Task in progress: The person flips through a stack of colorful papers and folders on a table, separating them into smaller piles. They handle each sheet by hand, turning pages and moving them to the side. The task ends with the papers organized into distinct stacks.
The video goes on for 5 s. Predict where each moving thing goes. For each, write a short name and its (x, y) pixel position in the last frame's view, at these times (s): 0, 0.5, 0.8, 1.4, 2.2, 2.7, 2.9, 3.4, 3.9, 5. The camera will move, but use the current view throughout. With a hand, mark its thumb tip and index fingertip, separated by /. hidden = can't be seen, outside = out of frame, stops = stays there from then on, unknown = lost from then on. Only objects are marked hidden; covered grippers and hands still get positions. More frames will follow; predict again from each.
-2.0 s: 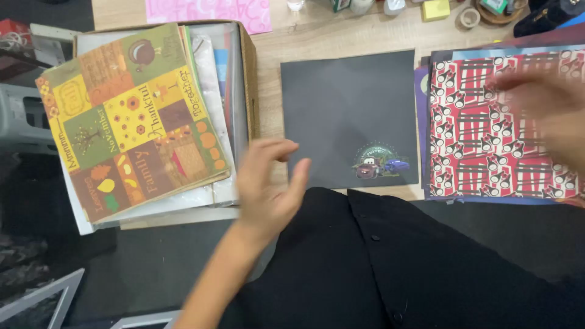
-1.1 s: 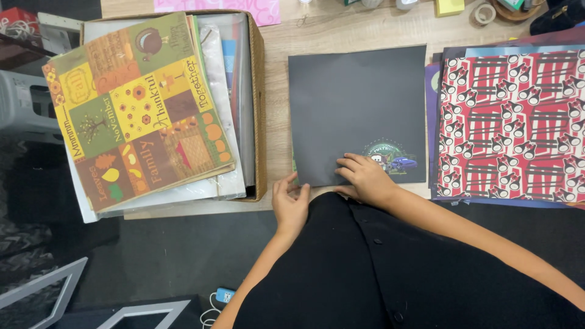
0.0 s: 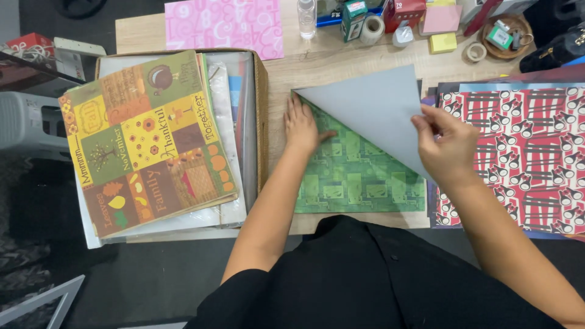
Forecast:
dark gray paper with cartoon cars: (375, 110) (365, 116) (359, 142) (359, 148) (360, 104) (474, 67) (506, 86) (584, 133) (518, 152) (513, 151)
green patterned paper: (356, 169) (356, 169) (356, 169) (356, 169) (356, 169) (356, 169) (356, 169) (356, 169) (356, 169) (359, 137)
left hand: (336, 138)/(306, 107) (335, 141)/(302, 101) (306, 114)/(299, 98) (299, 109)/(294, 92) (337, 135)/(299, 95) (338, 133)/(300, 95) (339, 133)/(301, 95) (340, 171)/(329, 128) (321, 216)/(322, 184) (323, 188)/(299, 183)
right hand: (417, 117)/(420, 110) (388, 129)/(389, 125) (346, 209)/(332, 176) (334, 199)/(335, 186) (397, 117)/(398, 120) (548, 56)/(534, 59) unknown

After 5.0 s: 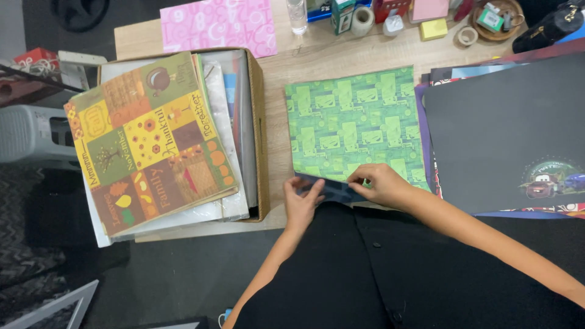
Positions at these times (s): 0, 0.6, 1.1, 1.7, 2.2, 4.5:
green patterned paper: (355, 130) (356, 123) (353, 93) (352, 86) (356, 84) (501, 81)
left hand: (324, 183)/(300, 180) (350, 180)/(335, 164) (319, 116)/(292, 95) (320, 117)/(294, 97) (320, 116)/(296, 97) (339, 122)/(318, 83)
right hand: (349, 186)/(348, 184) (351, 187)/(351, 157) (393, 106)/(393, 105) (389, 104)/(386, 102) (399, 98)/(393, 94) (551, 163)/(498, 163)

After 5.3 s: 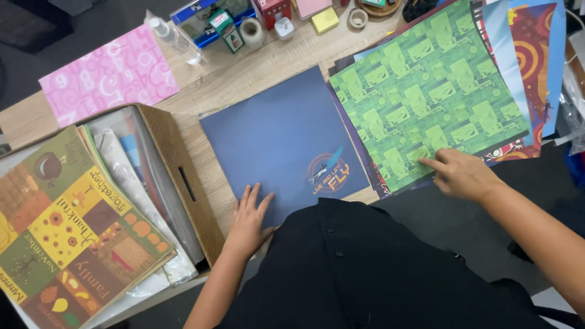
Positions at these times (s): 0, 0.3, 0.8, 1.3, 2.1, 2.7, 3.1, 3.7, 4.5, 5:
green patterned paper: (428, 96) (409, 110) stops
blue paper with FLY logo: (285, 146) (285, 146) (281, 144) (276, 149) (260, 116) (261, 100) (362, 26) (409, 104) (425, 97) (420, 98)
left hand: (274, 228)/(271, 195) (271, 230)/(271, 199) (270, 223)/(270, 212) (265, 216)/(267, 213) (242, 133)/(216, 124) (241, 134)/(213, 121) (238, 133)/(210, 120) (260, 160)/(235, 138) (275, 229)/(267, 207) (272, 204)/(271, 199)
right hand: (436, 174)/(421, 160) (376, 182)/(370, 169) (351, 187)/(349, 168) (303, 209)/(300, 196) (287, 135)/(284, 135) (312, 111)/(305, 117) outside (473, 155)/(453, 143) (434, 174)/(422, 154) (291, 199)/(291, 191)

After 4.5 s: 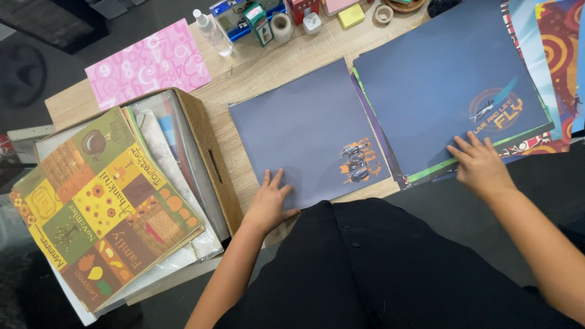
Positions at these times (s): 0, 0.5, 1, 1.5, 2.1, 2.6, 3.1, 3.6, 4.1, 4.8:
slate blue paper with orange car graphic: (309, 137) (304, 128) (270, 95) (251, 85) (305, 67) (394, 52) (482, 38) (458, 87) (453, 94) (453, 94)
black Spyworld map paper: hidden (309, 145) (309, 145) (309, 145) (309, 145) (309, 145) (309, 145) (309, 145) (312, 136) (279, 108)
left hand: (298, 212)/(290, 192) (298, 184)/(297, 178) (269, 136)/(249, 128) (263, 125)/(240, 111) (263, 123)/(241, 110) (266, 124)/(241, 109) (277, 140)/(253, 121) (293, 220)/(296, 177) (300, 207)/(298, 201) (268, 147)/(250, 138)
right hand: (458, 164)/(445, 144) (316, 179)/(317, 172) (309, 98)/(306, 97) (305, 81)/(306, 87) (362, 12)/(357, 18) unknown

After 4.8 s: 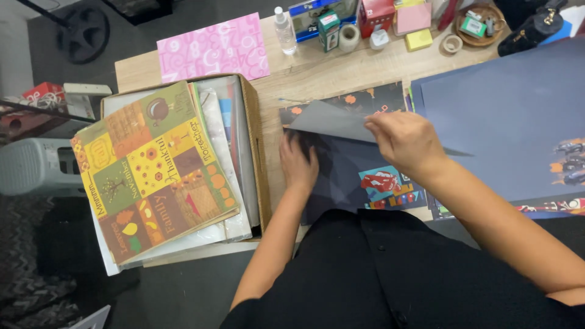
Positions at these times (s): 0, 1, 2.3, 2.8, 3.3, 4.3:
black Spyworld map paper: (346, 111) (343, 91) hidden hidden outside (523, 137)
left hand: (311, 147)/(297, 135) (311, 135)/(293, 117) (310, 134)/(293, 116) (310, 131)/(291, 114) (372, 122)/(372, 85) (319, 227)/(324, 197)
right hand: (369, 124)/(367, 122) (384, 105)/(382, 109) unknown

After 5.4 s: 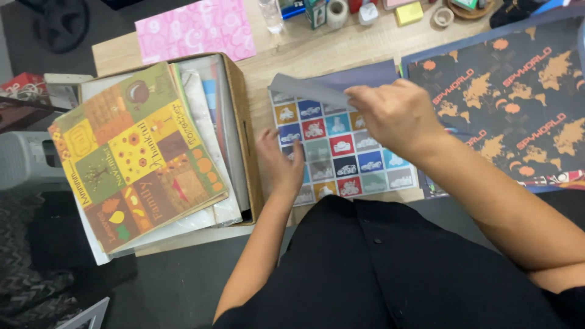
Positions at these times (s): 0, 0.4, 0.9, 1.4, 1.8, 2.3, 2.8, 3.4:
navy paper with red race car: (334, 87) (348, 84) (449, 67) (542, 51) (508, 104) stops
colorful car grid paper: (343, 151) (343, 151) (343, 151) (343, 151) (343, 151) (343, 151) (345, 118) (329, 105)
left hand: (298, 140)/(279, 130) (302, 108)/(279, 90) (301, 111)/(278, 91) (309, 128)/(291, 104) (309, 207)/(316, 171) (305, 206)/(312, 179) (314, 172)/(313, 172) (311, 147)/(297, 131)
right hand: (354, 100)/(350, 96) (396, 78)/(389, 77) unknown

